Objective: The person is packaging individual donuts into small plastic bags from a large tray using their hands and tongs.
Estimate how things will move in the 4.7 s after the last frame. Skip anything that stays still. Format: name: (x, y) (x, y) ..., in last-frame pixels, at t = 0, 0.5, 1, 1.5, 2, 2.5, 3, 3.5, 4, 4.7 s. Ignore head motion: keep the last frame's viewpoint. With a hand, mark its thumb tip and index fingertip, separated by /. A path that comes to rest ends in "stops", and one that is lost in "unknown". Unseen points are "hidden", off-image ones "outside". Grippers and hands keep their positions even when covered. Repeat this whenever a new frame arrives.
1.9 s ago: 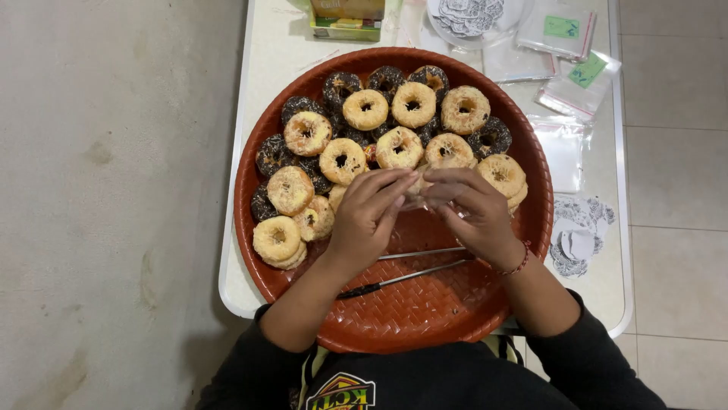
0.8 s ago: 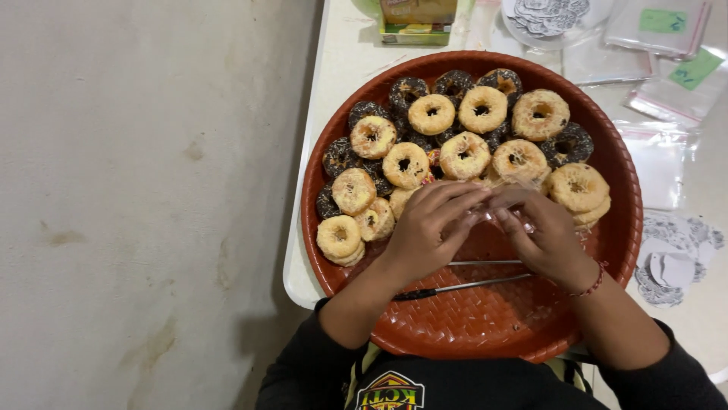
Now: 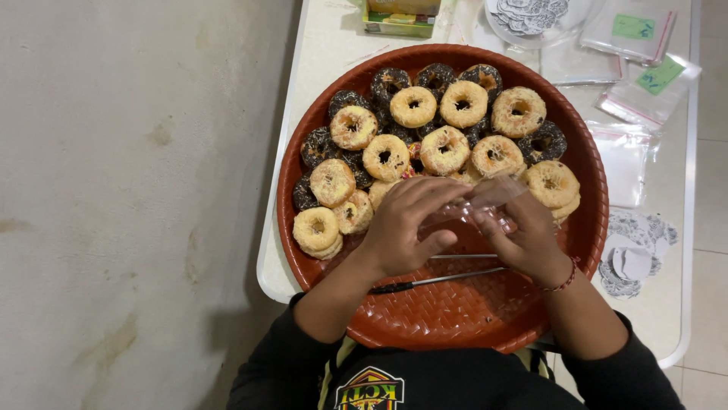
clear plastic bag: (475, 203) (472, 205) (468, 217) (463, 220) (464, 206) (458, 201) (455, 201) (459, 204) (448, 205) (398, 178)
metal tongs with black tips: (446, 269) (446, 269) (446, 269) (446, 269) (446, 269) (446, 269) (446, 269) (446, 269) (446, 269) (429, 271)
left hand: (455, 242)/(466, 188) (462, 220)/(465, 180) (465, 223)/(470, 184) (466, 234)/(472, 193) (443, 211)/(449, 163) (443, 220)/(411, 141) (446, 218)/(431, 149) (441, 206)/(435, 157) (439, 204)/(428, 174) (384, 177)/(369, 157)
right hand: (467, 210)/(466, 203) (462, 218)/(466, 208) (459, 226)/(456, 212) (457, 241)/(441, 209) (455, 248)/(444, 205) (451, 262)/(441, 199) (450, 265)/(439, 202) (450, 260)/(431, 217) (449, 261)/(431, 216) (456, 286)/(449, 250)

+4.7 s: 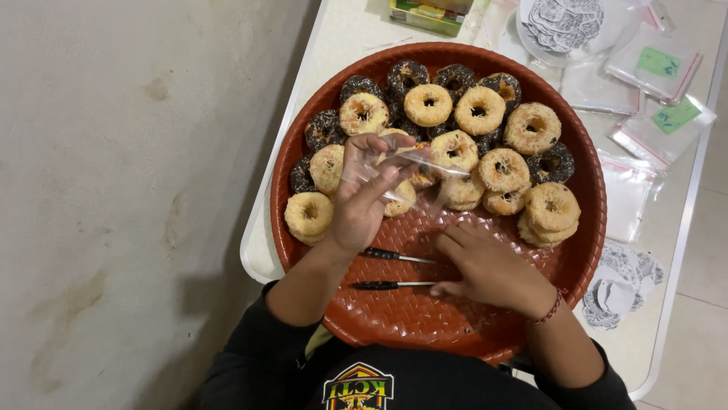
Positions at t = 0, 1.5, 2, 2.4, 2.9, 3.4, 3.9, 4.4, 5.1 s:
clear plastic bag: (407, 173) (366, 156) (367, 158) (363, 158) (376, 162) (375, 163) (369, 160) (363, 152) (352, 140)
metal tongs with black tips: (419, 272) (440, 208) (438, 210) (435, 209) (441, 212) (440, 212) (439, 210) (446, 207) (468, 219)
pale cheese-topped donut: (394, 149) (394, 149) (394, 149) (394, 149) (394, 149) (394, 149) (394, 149) (394, 149) (403, 166)
left hand: (393, 170)/(381, 147) (344, 166)/(323, 140) (342, 166)/(325, 140) (340, 165)/(326, 142) (349, 166)/(335, 144) (349, 168)/(336, 144) (339, 163)/(326, 142) (332, 156)/(322, 140) (325, 129)/(322, 115)
right hand: (443, 291)/(442, 254) (453, 260)/(472, 229) (451, 265)/(472, 238) (445, 262)/(468, 235) (450, 265)/(473, 237) (447, 264)/(471, 240) (448, 258)/(471, 234) (458, 250)/(470, 226) (490, 262)/(493, 225)

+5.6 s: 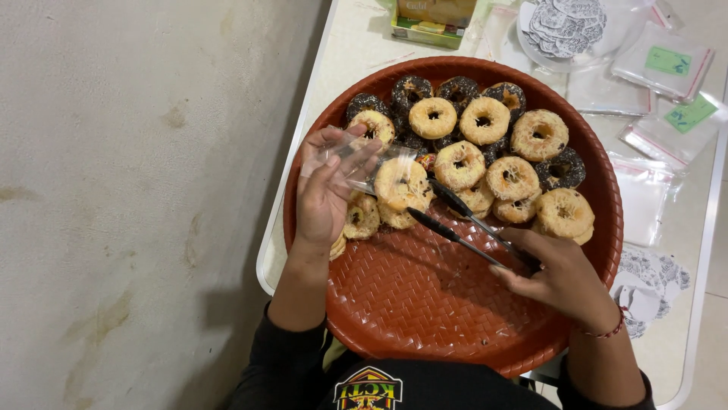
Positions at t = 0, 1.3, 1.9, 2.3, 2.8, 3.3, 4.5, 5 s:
clear plastic bag: (362, 163) (371, 170) (381, 177) (389, 174) (388, 174) (389, 174) (383, 163) (386, 165)
pale cheese-topped donut: (403, 184) (408, 177) (401, 181) (405, 176) (405, 177) (404, 178) (393, 169) (397, 170)
left hand: (342, 158)/(338, 136) (354, 168)/(348, 137) (370, 174)/(335, 112) (371, 166)/(353, 126) (381, 172)/(347, 122) (385, 174)/(351, 123) (376, 171)/(335, 120) (379, 173)/(341, 120)

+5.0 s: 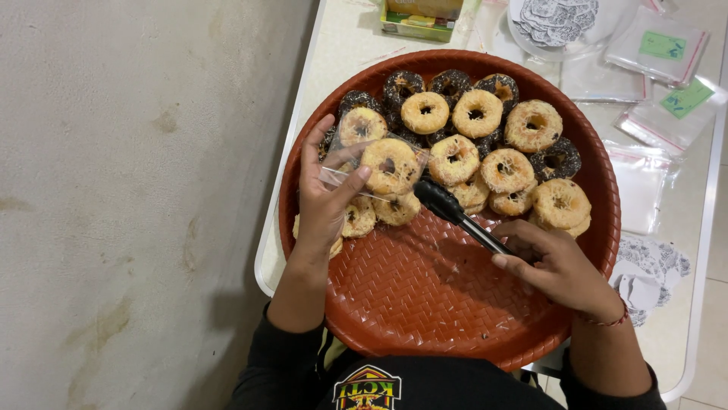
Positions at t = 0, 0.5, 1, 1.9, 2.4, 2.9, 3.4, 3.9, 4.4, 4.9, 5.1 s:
clear plastic bag: (375, 162) (381, 167) (388, 171) (397, 174) (380, 167) (376, 164) (413, 190) (438, 197) (441, 201) (441, 199) (447, 210)
metal tongs with black tips: (470, 225) (469, 226) (469, 228) (467, 228) (470, 229) (468, 270) (466, 259) stops
pale cheese-topped donut: (389, 166) (391, 168) (390, 171) (390, 172) (371, 162) (366, 160) (403, 185) (427, 193) (432, 198) (435, 199) (444, 210)
left hand: (368, 170)/(328, 118) (376, 175)/(338, 123) (381, 178)/(352, 125) (395, 187)/(373, 132) (378, 177)/(346, 126) (371, 174)/(339, 126) (407, 201)/(385, 140) (434, 213)/(404, 151) (433, 215)/(404, 153) (443, 221)/(417, 166) (441, 222)/(420, 187)
right hand: (498, 262)/(489, 235) (496, 262)/(490, 238) (496, 262)/(489, 239) (494, 264)/(486, 240) (499, 266)/(491, 237) (496, 289)/(476, 252) (496, 254)/(493, 241) (474, 217)/(464, 178) (462, 211)/(462, 197) (467, 202)/(465, 191) (473, 193)/(470, 186)

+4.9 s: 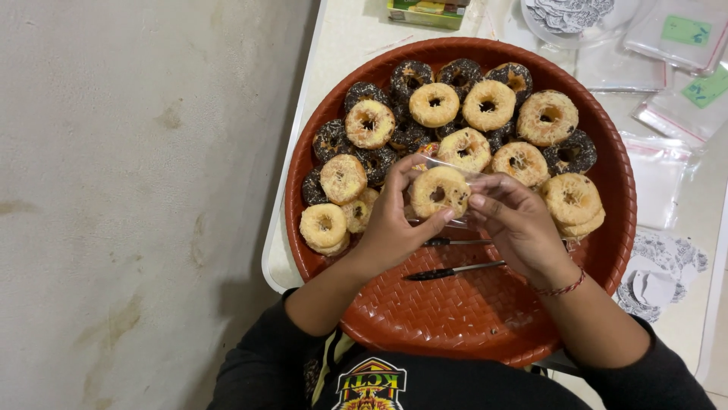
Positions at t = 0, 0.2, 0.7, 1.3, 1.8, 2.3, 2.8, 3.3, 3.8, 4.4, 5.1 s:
clear plastic bag: (446, 194) (452, 205) (454, 218) (445, 205) (400, 246) (343, 268) (325, 270) (341, 268) (333, 305) (339, 312) (343, 309)
pale cheese-topped donut: (439, 194) (449, 205) (451, 227) (444, 208) (400, 249) (344, 269) (327, 270) (341, 269) (335, 297) (341, 302) (345, 299)
left hand: (448, 217)/(421, 160) (445, 218)/(424, 182) (448, 229)/(448, 207) (412, 200)/(411, 172) (358, 204)/(371, 186) (245, 247)/(274, 224) (231, 277)/(263, 249) (243, 264)/(271, 241) (265, 255)/(292, 230) (287, 243)/(308, 222) (400, 192)/(408, 178)
right hand: (472, 196)/(470, 185) (479, 188)/(476, 180) (480, 205)/(490, 164) (459, 221)/(461, 194) (427, 254)/(420, 232) (372, 270)/(361, 254) (350, 270)/(339, 247) (365, 283)/(359, 258) (350, 325)/(358, 304) (361, 331)/(358, 309) (638, 220)/(630, 207)

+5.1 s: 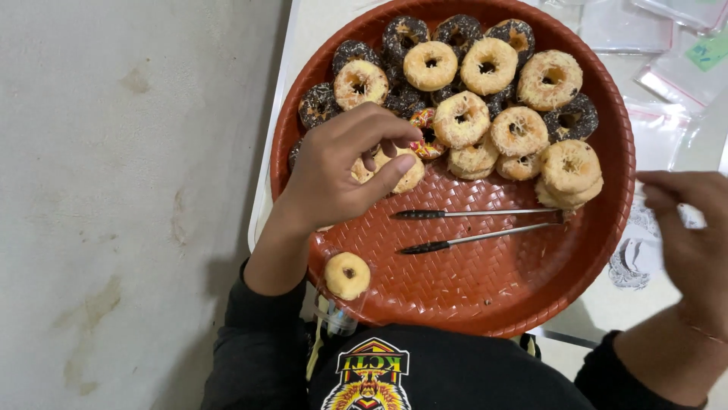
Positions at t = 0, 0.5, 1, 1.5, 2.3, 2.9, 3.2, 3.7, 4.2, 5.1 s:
clear plastic bag: (345, 287) (345, 287) (345, 287) (345, 287) (344, 295) (339, 267) (342, 269) (351, 271) stops
pale cheese-topped donut: (347, 276) (347, 276) (347, 276) (347, 276) (348, 288) (338, 264) (341, 265) (351, 264) stops
left hand: (410, 156)/(419, 141) (394, 132)/(401, 132) (380, 134)/(388, 133) (371, 126)/(381, 128) (318, 127)/(329, 125) (328, 138)/(337, 134) (355, 140)/(363, 141) (419, 157)/(426, 161) (395, 156)/(404, 153) (394, 156)/(402, 150)
right hand: (647, 186)/(639, 172) (653, 184)/(667, 161) (648, 160)/(647, 151) (543, 207)/(510, 192) (368, 278)/(326, 274) (345, 290)/(351, 255) (361, 333)/(348, 262) (555, 197)/(559, 190) (630, 153)/(646, 124) (652, 132)/(648, 129)

